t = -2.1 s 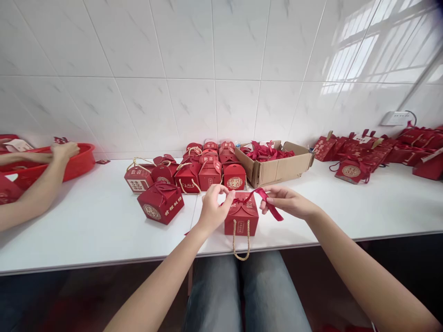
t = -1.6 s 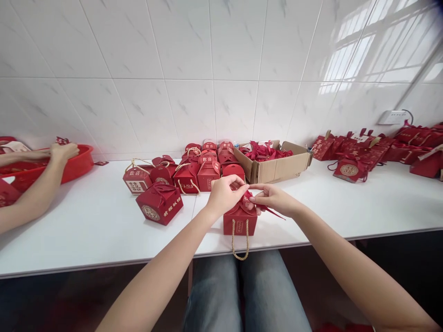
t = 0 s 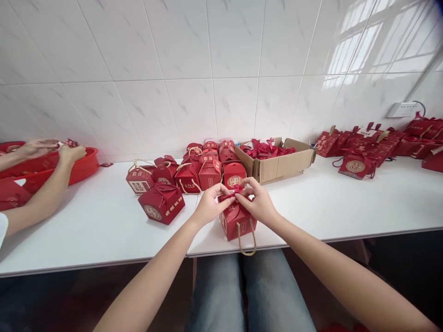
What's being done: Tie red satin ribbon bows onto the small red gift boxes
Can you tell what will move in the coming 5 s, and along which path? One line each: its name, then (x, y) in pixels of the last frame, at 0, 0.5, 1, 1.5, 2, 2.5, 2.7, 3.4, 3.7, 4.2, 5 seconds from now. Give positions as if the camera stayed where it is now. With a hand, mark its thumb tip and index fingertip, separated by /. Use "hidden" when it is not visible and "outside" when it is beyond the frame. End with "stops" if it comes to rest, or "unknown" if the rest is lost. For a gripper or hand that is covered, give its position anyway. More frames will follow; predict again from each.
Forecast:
red satin ribbon: (236, 194) (235, 197) (235, 198) (237, 199) (237, 203) (235, 206) (233, 206) (234, 206) stops
left hand: (235, 198)/(230, 197) (235, 198)/(231, 194) (234, 196)/(232, 194) (235, 202)/(234, 201) (231, 199)/(234, 199) (232, 201)/(235, 201) (229, 200)/(234, 202) (231, 203)/(233, 202) (234, 194)/(231, 202) (237, 195)/(229, 200) (238, 199)/(224, 204)
right hand: (238, 196)/(240, 188) (236, 200)/(235, 197) (234, 198)/(234, 207) (236, 198)/(232, 202) (245, 203)/(242, 196) (244, 199)/(234, 203) (248, 199)/(230, 205) (249, 199)/(231, 203) (248, 204)/(232, 208) (248, 199)/(233, 206) (249, 199)/(250, 204)

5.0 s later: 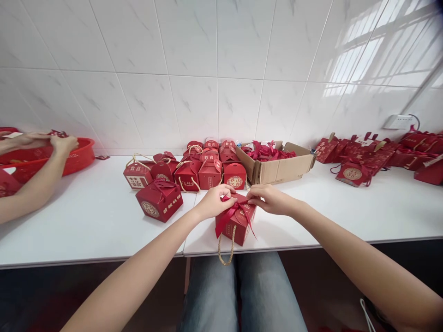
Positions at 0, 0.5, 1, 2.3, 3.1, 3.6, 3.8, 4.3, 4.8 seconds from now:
left hand: (239, 199)/(224, 204) (241, 204)/(224, 204) (238, 198)/(228, 206) (236, 195)/(234, 202) (239, 196)/(232, 195) (236, 195)/(227, 188) (234, 196)/(227, 191) (246, 204)/(245, 205) (244, 206)/(243, 207)
right hand: (249, 200)/(250, 205) (255, 198)/(252, 203) (256, 203)/(251, 200) (247, 201)/(250, 204) (238, 200)/(240, 202) (238, 209)/(239, 213) (238, 209)/(242, 215) (243, 195)/(244, 195) (247, 198)/(254, 196)

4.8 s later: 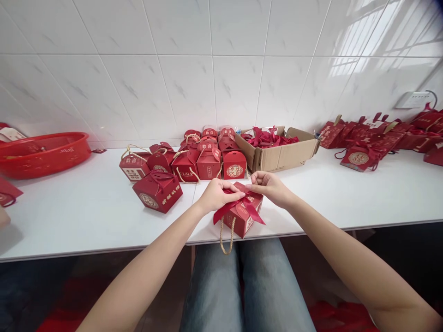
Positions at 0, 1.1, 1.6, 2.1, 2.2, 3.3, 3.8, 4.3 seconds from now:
red gift box with gold rope handle: (239, 213) (238, 207) (334, 154) stops
red satin ribbon: (242, 198) (239, 195) (337, 146) stops
red gift box with red cord handle: (158, 192) (158, 192) (158, 192) (163, 188) (167, 190) (210, 181) stops
left hand: (243, 195)/(242, 196) (219, 177)/(222, 172) (153, 197)/(116, 176) (168, 198)/(138, 182) (171, 199)/(143, 183) (197, 219)/(194, 206) stops
right hand: (246, 186)/(254, 184) (235, 227)/(250, 189) (310, 198)/(323, 196) unknown

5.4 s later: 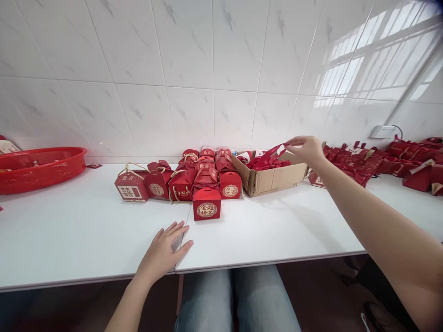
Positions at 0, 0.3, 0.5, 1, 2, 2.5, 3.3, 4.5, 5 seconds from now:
red gift box with red cord handle: (206, 202) (206, 202) (206, 202) (206, 202) (206, 202) (212, 207) (232, 222) (233, 226) (233, 226)
red satin ribbon: (276, 150) (317, 130) (343, 133) (303, 220) (303, 220) (300, 221) (271, 225) (275, 247) (275, 248)
left hand: (190, 243)/(189, 228) (191, 242)/(189, 228) (191, 243)/(189, 229) (191, 241)/(189, 227) (193, 222)/(187, 208) (213, 209)/(205, 198) (221, 230)/(215, 218) (217, 238)/(209, 240) (228, 266)/(226, 272)
right hand: (287, 148)/(285, 147) (327, 115)/(314, 112) (354, 102)/(330, 91) (314, 209)/(310, 202) (307, 233)/(301, 235) (304, 214)/(303, 216) (231, 210)/(232, 208) (228, 214)/(225, 211) (229, 212)/(227, 204)

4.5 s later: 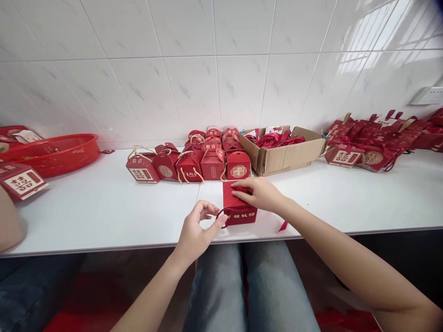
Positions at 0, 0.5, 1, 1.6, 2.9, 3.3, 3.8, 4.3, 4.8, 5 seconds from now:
red satin ribbon: (283, 224) (283, 225) (267, 191) (264, 195) (254, 194) (254, 199) (236, 196) (234, 194) stops
left hand: (223, 215)/(216, 217) (235, 241)/(233, 246) (235, 195)/(235, 181) (240, 190)/(240, 189) (221, 184)/(213, 183) (220, 184)/(213, 182) (224, 181)/(224, 185) (222, 184)/(223, 179) stops
right hand: (234, 193)/(231, 190) (235, 191)/(233, 183) (256, 173)/(257, 177) (249, 184)/(249, 181) (234, 173)/(238, 176) (226, 183)/(230, 188) (228, 185)/(228, 188) (223, 185)/(224, 188) (222, 185)/(235, 191) (222, 185)/(236, 190)

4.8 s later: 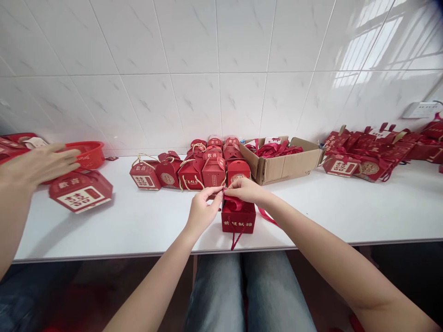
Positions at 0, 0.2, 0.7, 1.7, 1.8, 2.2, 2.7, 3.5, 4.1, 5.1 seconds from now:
red satin ribbon: (234, 202) (233, 202) (233, 201) (228, 190) (228, 191) (236, 181) (233, 186) (233, 193) (232, 192) (233, 188)
left hand: (223, 192)/(225, 187) (222, 192)/(224, 189) (221, 192)/(222, 195) (191, 151)/(189, 152) (193, 148)/(191, 149) (221, 140)/(219, 141) (203, 137)/(204, 138) (200, 137)/(198, 127) (214, 120)/(210, 119) (223, 112)/(218, 103)
right hand: (223, 193)/(236, 199) (223, 193)/(236, 198) (227, 188)/(227, 192) (272, 187)/(270, 191) (277, 178)/(271, 182) (252, 167)/(254, 180) (232, 201)/(243, 195) (261, 158)/(263, 166) (249, 160)/(251, 166) (249, 117)/(247, 123)

